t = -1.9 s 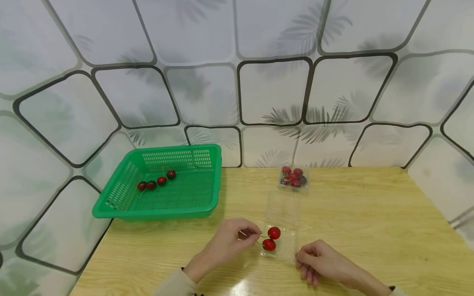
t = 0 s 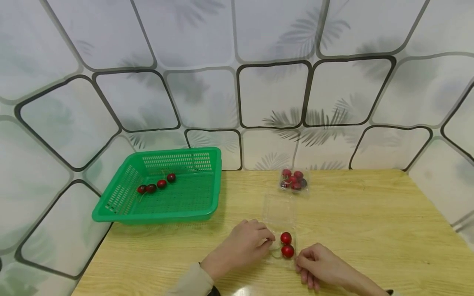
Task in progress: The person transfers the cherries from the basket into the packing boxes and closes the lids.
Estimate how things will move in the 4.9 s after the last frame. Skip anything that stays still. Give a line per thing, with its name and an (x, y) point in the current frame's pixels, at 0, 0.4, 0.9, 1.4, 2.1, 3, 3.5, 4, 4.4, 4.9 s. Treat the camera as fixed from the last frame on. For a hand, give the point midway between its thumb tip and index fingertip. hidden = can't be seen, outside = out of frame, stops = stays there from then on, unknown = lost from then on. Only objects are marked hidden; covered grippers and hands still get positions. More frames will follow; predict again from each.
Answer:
pair of red cherries: (147, 189) (147, 189) (147, 189) (147, 189) (147, 189) (147, 189) (147, 189) (148, 189) (160, 190) (163, 190)
left hand: (273, 243) (253, 233) (229, 207) (196, 190) (162, 190) (153, 198) (154, 201) (148, 197) (153, 188) (156, 191)

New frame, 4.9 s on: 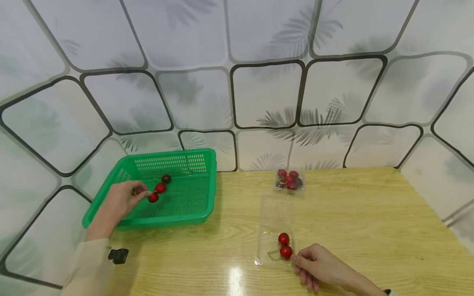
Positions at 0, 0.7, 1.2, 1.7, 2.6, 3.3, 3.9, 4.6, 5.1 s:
pair of red cherries: (156, 193) (166, 190) (182, 193) (195, 198) (223, 211) (237, 220) (249, 232) (264, 245) (270, 247)
left hand: (149, 195) (151, 196) (164, 198) (176, 204) (204, 216) (218, 224) (232, 235) (248, 246) (258, 249)

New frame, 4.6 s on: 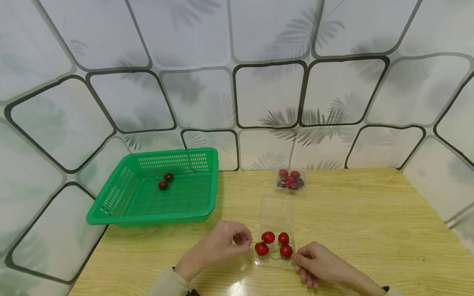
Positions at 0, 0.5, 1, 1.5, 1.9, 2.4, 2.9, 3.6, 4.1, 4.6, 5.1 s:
pair of red cherries: (264, 243) (270, 246) (273, 245) stops
left hand: (249, 244) (259, 248) (266, 249) (265, 245) (265, 244) (258, 235) (247, 231) (230, 213) (216, 196) (208, 185) (195, 172)

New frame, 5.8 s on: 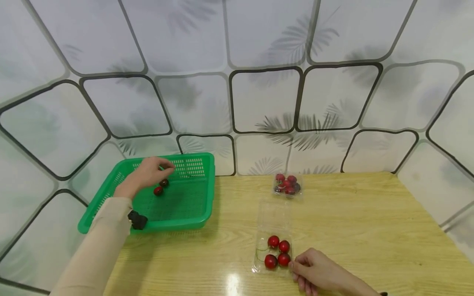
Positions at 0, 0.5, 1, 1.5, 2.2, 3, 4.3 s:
pair of red cherries: (161, 187) (161, 187) (163, 186) (166, 189) (166, 200) (165, 207) (167, 216)
left hand: (176, 169) (168, 175) (168, 186) (166, 191) (167, 201) (166, 204) (171, 208)

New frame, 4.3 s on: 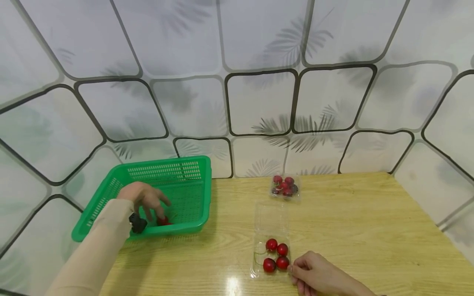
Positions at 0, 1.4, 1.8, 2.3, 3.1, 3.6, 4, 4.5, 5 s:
pair of red cherries: (163, 220) (170, 199) (168, 199) (171, 206) (175, 214) (178, 199) (182, 196) (196, 197) (209, 207)
left hand: (167, 211) (172, 187) (169, 191) (169, 200) (171, 206) (169, 196) (171, 194) (183, 199) (198, 209)

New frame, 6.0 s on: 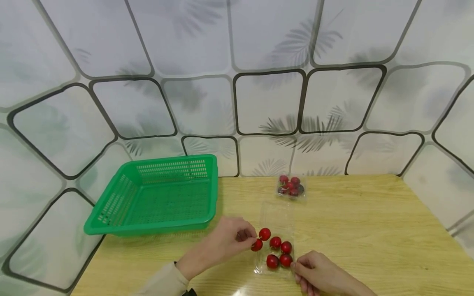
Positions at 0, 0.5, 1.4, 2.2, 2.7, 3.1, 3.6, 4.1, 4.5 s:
pair of red cherries: (261, 239) (267, 247) (265, 252) hidden hidden (265, 254) stops
left hand: (255, 241) (266, 240) (279, 241) (286, 260) (276, 250) (257, 266) (257, 273) (255, 279) (256, 282)
right hand: (293, 274) (293, 273) (293, 273) (293, 272) (294, 272) (294, 273) (302, 239) (290, 213) (285, 207)

